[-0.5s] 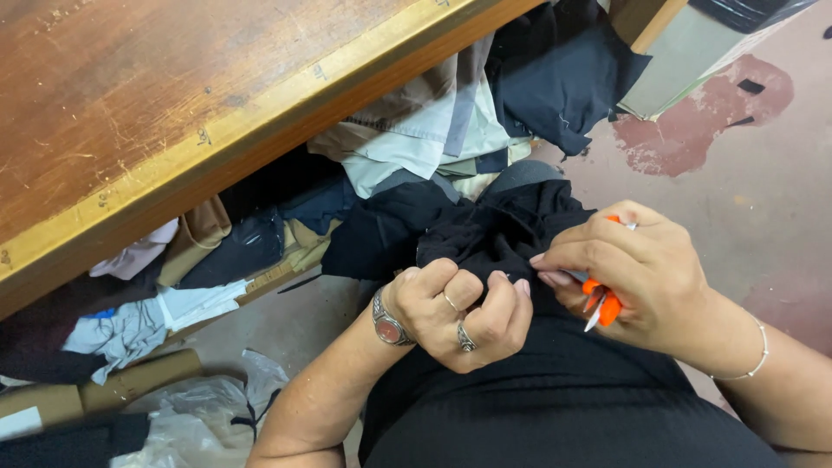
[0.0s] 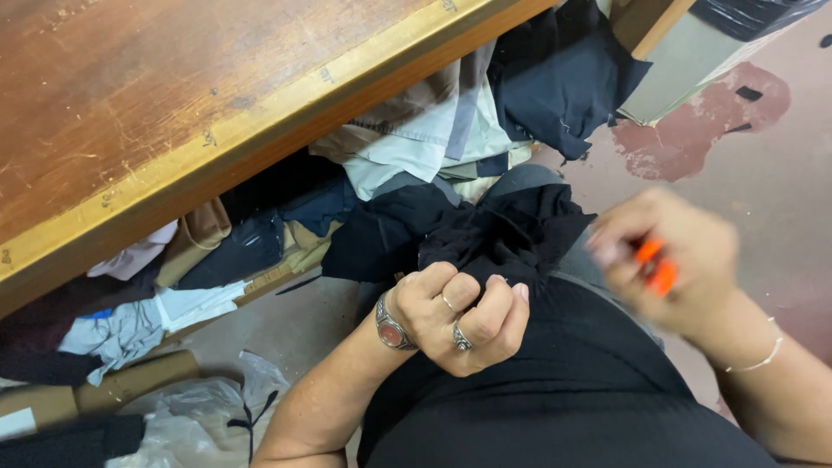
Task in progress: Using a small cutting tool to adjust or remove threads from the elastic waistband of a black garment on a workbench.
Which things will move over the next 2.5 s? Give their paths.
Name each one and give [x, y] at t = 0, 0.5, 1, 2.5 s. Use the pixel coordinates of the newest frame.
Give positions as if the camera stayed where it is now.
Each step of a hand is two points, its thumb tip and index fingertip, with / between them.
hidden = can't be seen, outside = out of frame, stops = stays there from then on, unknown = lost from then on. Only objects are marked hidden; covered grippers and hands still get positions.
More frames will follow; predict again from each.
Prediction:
black garment with elastic waistband: [491, 237] [505, 225] [505, 219] [515, 219]
small orange thread cutter: [655, 265] [647, 226] [587, 266] [715, 219]
left hand: [522, 288]/[517, 297] [527, 273]/[524, 267] [524, 253]/[535, 260] [519, 254]/[527, 267]
right hand: [606, 253]/[599, 243] [589, 222]/[585, 217] [561, 250]/[546, 235] [650, 212]/[657, 219]

